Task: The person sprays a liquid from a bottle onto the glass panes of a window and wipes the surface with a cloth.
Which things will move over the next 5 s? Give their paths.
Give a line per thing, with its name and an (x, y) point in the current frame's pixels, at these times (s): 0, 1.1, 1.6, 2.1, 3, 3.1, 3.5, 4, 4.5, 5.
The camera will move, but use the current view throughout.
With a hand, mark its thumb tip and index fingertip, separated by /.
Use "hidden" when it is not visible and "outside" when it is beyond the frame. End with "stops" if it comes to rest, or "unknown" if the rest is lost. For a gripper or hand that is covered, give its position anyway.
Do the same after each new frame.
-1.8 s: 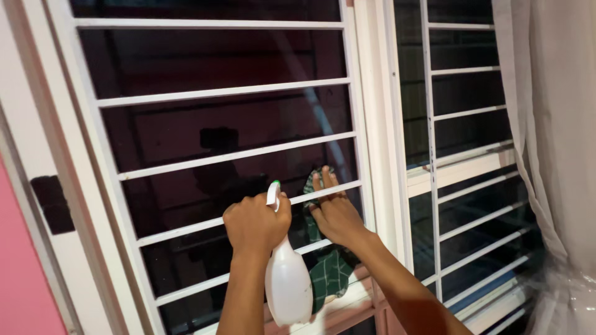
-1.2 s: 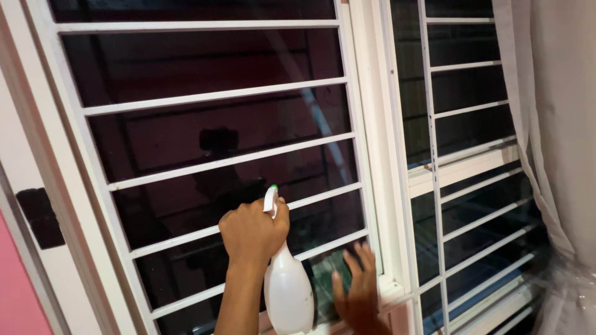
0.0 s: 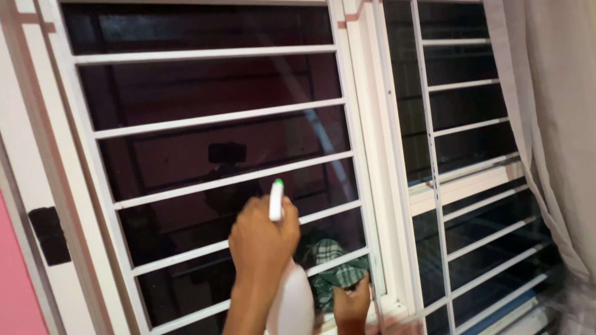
white spray bottle with green nozzle: (292, 276) (288, 281) (288, 275) (285, 279) (273, 283) (272, 282) (265, 284) (269, 281) (270, 286) (271, 288)
green checked cloth: (335, 270) (318, 206) (324, 195) (330, 191) (330, 203) (335, 193) (332, 215) (335, 197) (326, 197) (330, 196)
left hand: (285, 200)/(279, 211) (282, 231)/(277, 225) (280, 227)/(276, 223) (282, 230)/(280, 227) (289, 225)/(286, 227) (287, 224)/(284, 223) (287, 229)/(280, 232) (284, 228)/(280, 235) stops
right hand: (335, 278)/(347, 264) (306, 227)/(310, 205) (309, 213)/(315, 198) (313, 213)/(318, 203) (320, 217)/(325, 210) (323, 203)/(328, 195) (317, 221)/(323, 203) (311, 215)/(316, 198) (304, 217)/(308, 195) (307, 216)/(312, 193)

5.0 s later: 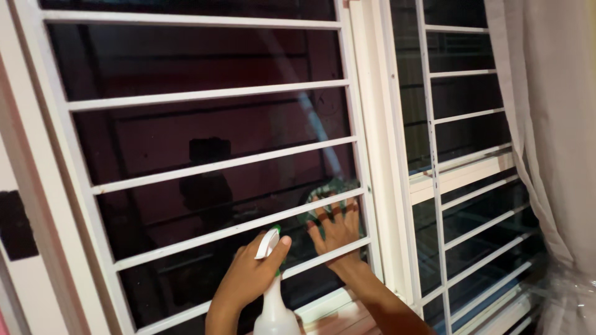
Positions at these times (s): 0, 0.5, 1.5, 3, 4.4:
white spray bottle with green nozzle: (275, 307) (283, 304) (281, 308) (286, 309) (284, 320)
green checked cloth: (332, 203) (327, 190) (337, 214) (322, 231) (336, 226)
left hand: (287, 238)/(280, 250) (297, 239)/(288, 250) (294, 244)/(287, 254) (295, 239)/(286, 254) (295, 249)/(284, 255)
right hand: (308, 225)/(313, 200) (304, 219)/(311, 192) (321, 235)/(326, 216) (309, 257)/(302, 235) (320, 242)/(324, 221)

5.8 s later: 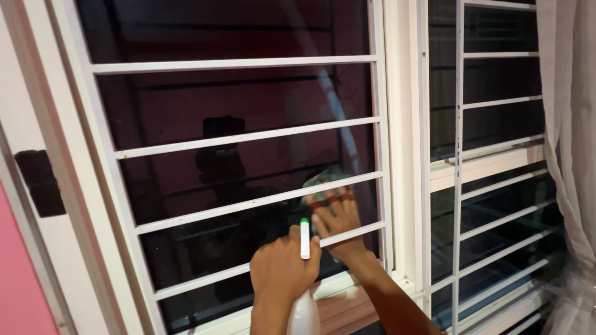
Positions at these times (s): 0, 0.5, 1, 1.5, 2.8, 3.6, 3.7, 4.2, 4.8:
green checked cloth: (327, 188) (328, 219) (349, 203) (360, 208) (318, 233) (325, 228) (337, 217) (335, 208) (354, 216)
left hand: (314, 238)/(298, 246) (312, 234)/(296, 245) (314, 237)/(297, 248) (316, 237)/(299, 244) (290, 238)/(280, 253) (292, 238)/(283, 252) (292, 238)/(283, 252) (291, 238)/(281, 253) (297, 234)/(287, 249)
right hand: (317, 218)/(310, 198) (317, 244)/(310, 226) (329, 217)/(335, 197) (344, 221)/(349, 203) (309, 263)/(299, 254) (316, 240)/(315, 228) (336, 217)/(336, 203) (321, 222)/(324, 199) (349, 218)/(354, 199)

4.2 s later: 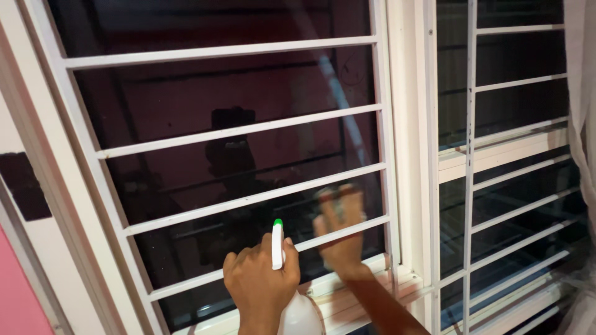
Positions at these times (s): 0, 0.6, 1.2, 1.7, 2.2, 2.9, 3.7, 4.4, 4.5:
white spray bottle with green nozzle: (299, 302) (300, 306) (302, 310) (303, 315) (299, 311) (299, 306) stops
green checked cloth: (335, 205) (355, 213) (323, 231) (344, 220) (360, 209) (357, 209) (349, 209) (323, 207) (354, 216)
right hand: (320, 219)/(323, 196) (350, 216)/(355, 195) (314, 257)/(304, 249) (333, 244)/(337, 217) (344, 221)/(351, 201) (337, 221)/(351, 200) (335, 216)/(343, 195) (310, 226)/(312, 211) (341, 218)/(353, 200)

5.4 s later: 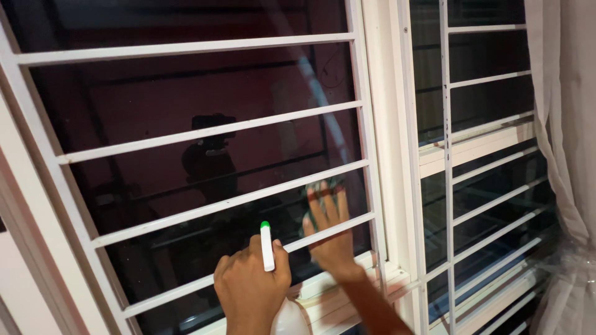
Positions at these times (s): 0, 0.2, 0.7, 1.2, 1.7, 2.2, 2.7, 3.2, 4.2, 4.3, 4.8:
green checked cloth: (322, 201) (337, 200) (337, 209) (322, 217) (316, 204) (320, 231) (317, 270) (320, 271) (337, 237) (327, 252) (316, 238)
right hand: (307, 218)/(312, 190) (326, 201)/(342, 173) (315, 229)/(319, 201) (307, 243)/(302, 215) (303, 232)/(300, 207) (307, 268)/(306, 222) (316, 277)/(321, 265) (327, 275)/(331, 273) (316, 250)/(329, 221) (317, 247)/(325, 224) (298, 250)/(330, 222)

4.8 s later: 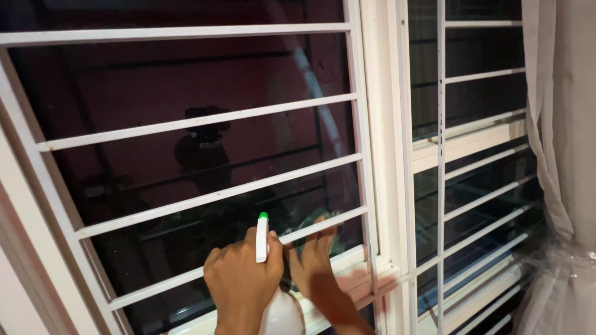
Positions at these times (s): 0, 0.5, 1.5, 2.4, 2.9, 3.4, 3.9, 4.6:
white spray bottle with green nozzle: (280, 298) (281, 297) (279, 297) (282, 297) (287, 308) (291, 316) (290, 317) (287, 307)
green checked cloth: (309, 233) (312, 216) (323, 206) (329, 203) (305, 210) (315, 232) (315, 226) (319, 205)
left hand: (269, 235)/(261, 252) (269, 233)/(261, 248) (269, 232)/(259, 250) (270, 232)/(261, 248) (283, 233)/(269, 246) (286, 237)/(274, 250) (284, 235)/(274, 251) (280, 231)/(271, 248)
right hand: (290, 245)/(323, 217) (287, 226)/(319, 201) (307, 215)/(312, 189) (303, 205)/(313, 176) (288, 230)/(285, 201) (301, 244)/(295, 218) (311, 238)/(307, 214) (304, 222)/(304, 196)

